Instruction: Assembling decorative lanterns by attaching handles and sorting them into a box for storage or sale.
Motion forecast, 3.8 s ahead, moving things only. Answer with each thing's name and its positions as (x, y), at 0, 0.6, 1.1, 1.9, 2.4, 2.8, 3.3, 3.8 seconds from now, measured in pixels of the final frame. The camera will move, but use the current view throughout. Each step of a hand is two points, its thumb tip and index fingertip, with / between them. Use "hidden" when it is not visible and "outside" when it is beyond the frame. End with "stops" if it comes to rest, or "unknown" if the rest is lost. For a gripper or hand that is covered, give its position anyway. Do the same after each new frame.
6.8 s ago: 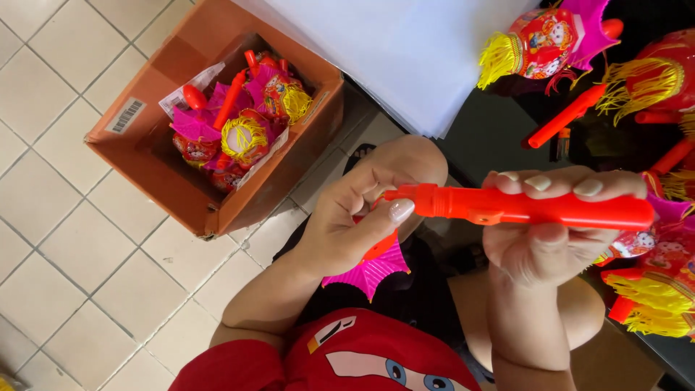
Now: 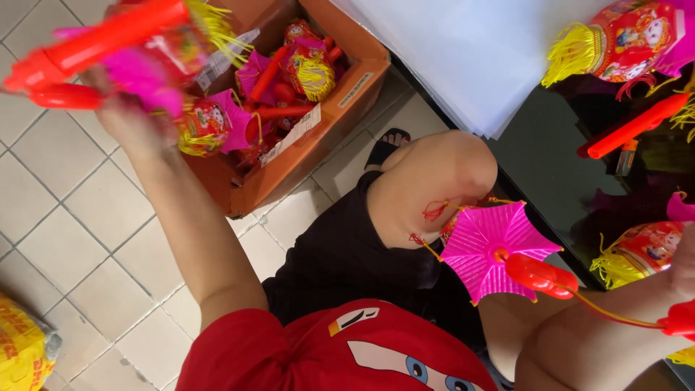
red lantern with pink canopy and stick handle: hidden hidden hidden (501, 276) (509, 339) (503, 358) (526, 354) (576, 307)
red lantern with pink canopy and stick handle: (157, 56) (134, 37) (174, 55) (217, 140) stops
left hand: (94, 60)/(85, 28) (87, 67)/(95, 76) (138, 60)/(137, 77) (582, 324)/(617, 270) (566, 335)/(600, 296) (567, 346)/(598, 305) (580, 334)/(622, 300) outside/(683, 390)

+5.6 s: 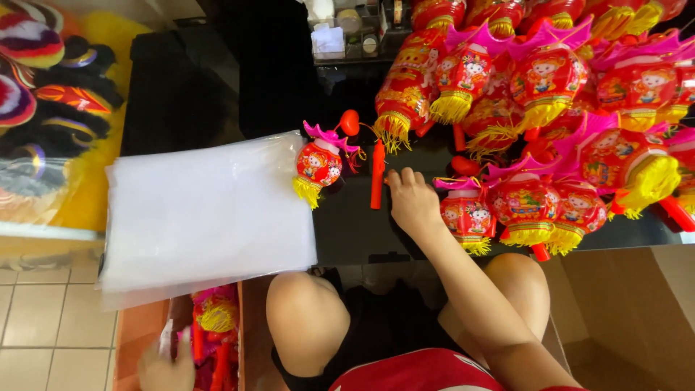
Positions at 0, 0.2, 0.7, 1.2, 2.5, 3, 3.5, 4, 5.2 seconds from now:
red lantern with pink canopy and stick handle: (319, 164) (319, 164) (321, 157) (320, 169) (319, 165) (322, 165) (330, 171) (328, 169) (334, 178)
black and orange batteries: hidden hidden (400, 179) hidden hidden hidden hidden hidden (452, 155)
left hand: (194, 317)/(174, 314) (315, 224)/(299, 203) (391, 160)/(369, 151) (379, 142)/(385, 120) (353, 146)/(360, 133) (354, 143)/(358, 129) (346, 146)/(352, 135) (342, 144)/(349, 131) (418, 193)/(413, 172)
right hand: (402, 197)/(396, 178) (401, 195)/(394, 173) (402, 195)/(389, 182) (422, 168)/(411, 185) (430, 169)/(424, 191) (439, 167)/(426, 174) (429, 177)/(428, 163) (431, 173)/(420, 167) (450, 160)/(462, 137)

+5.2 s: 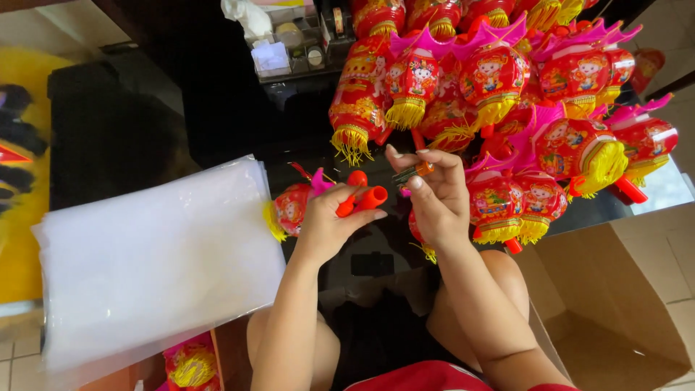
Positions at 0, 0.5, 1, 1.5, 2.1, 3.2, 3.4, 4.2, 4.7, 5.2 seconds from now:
red lantern with pink canopy and stick handle: (295, 209) (299, 204) (282, 208) (274, 211) (273, 216) (271, 220) (270, 221) stops
black and orange batteries: (413, 173) (384, 189) hidden hidden hidden hidden hidden hidden hidden hidden
left hand: (384, 214)/(376, 193) (386, 213)/(377, 193) (358, 184)/(348, 166) (299, 166)/(305, 147) (306, 169)/(304, 151) (311, 170)/(307, 151) (315, 172)/(311, 151) (318, 174)/(313, 159) (321, 172)/(311, 170) (321, 179)/(317, 162)
right hand: (412, 178)/(420, 153) (386, 191)/(374, 171) (350, 211)/(348, 178) (347, 222)/(336, 197) (350, 216)/(343, 192) (358, 207)/(353, 185) (361, 206)/(353, 192) (356, 208)/(360, 192) (360, 204)/(355, 196) (360, 211)/(363, 193)

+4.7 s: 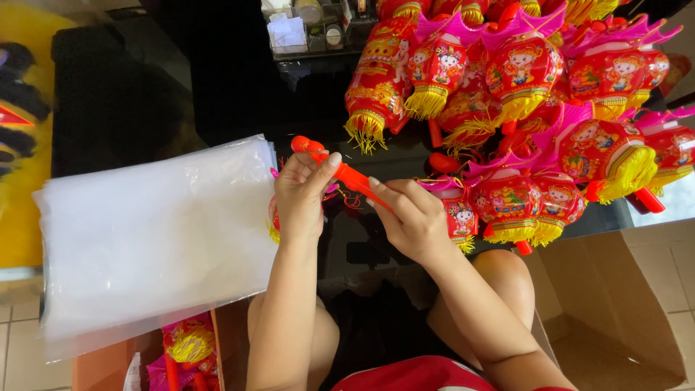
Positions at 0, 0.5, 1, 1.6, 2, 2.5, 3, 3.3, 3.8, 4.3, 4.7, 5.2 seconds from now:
left hand: (336, 158)/(324, 156) (336, 166)/(333, 147) (338, 168)/(347, 143) (325, 159)/(333, 140) (333, 162)/(340, 141) (337, 169)/(346, 147) (333, 163)/(339, 146) (330, 164)/(337, 149) (338, 166)/(338, 144) (343, 168)/(338, 147) (351, 170)/(345, 149) (364, 178)/(355, 155)
right hand: (374, 194)/(371, 186) (375, 201)/(378, 183) (383, 192)/(372, 181) (376, 192)/(372, 178) (375, 192)/(372, 176) (389, 192)/(372, 188) (377, 194)/(373, 176) (377, 191)/(371, 181) (375, 206)/(380, 178) (372, 199)/(382, 172) stops

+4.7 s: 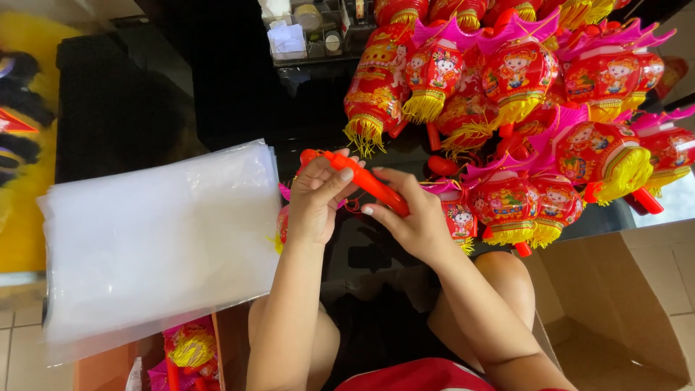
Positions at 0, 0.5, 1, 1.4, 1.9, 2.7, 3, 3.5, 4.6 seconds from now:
red lantern with pink canopy and stick handle: (288, 219) (291, 217) (315, 202) (447, 147) (410, 189) (342, 166) (346, 172) (348, 172) (353, 167)
left hand: (352, 172)/(345, 151) (364, 179)/(356, 157) (371, 196)/(369, 162) (375, 246)/(347, 152) (420, 239)/(380, 144) (304, 157)/(327, 152) (309, 161)/(332, 158) (311, 160)/(335, 158) (318, 147)/(366, 156)
right hand: (372, 203)/(379, 171) (373, 199)/(380, 173) (410, 177)/(379, 196) (436, 197)/(399, 207) (487, 236)/(433, 257) (435, 155)/(396, 155) (442, 155)/(406, 159) (442, 158)/(407, 165) (441, 152)/(412, 156)

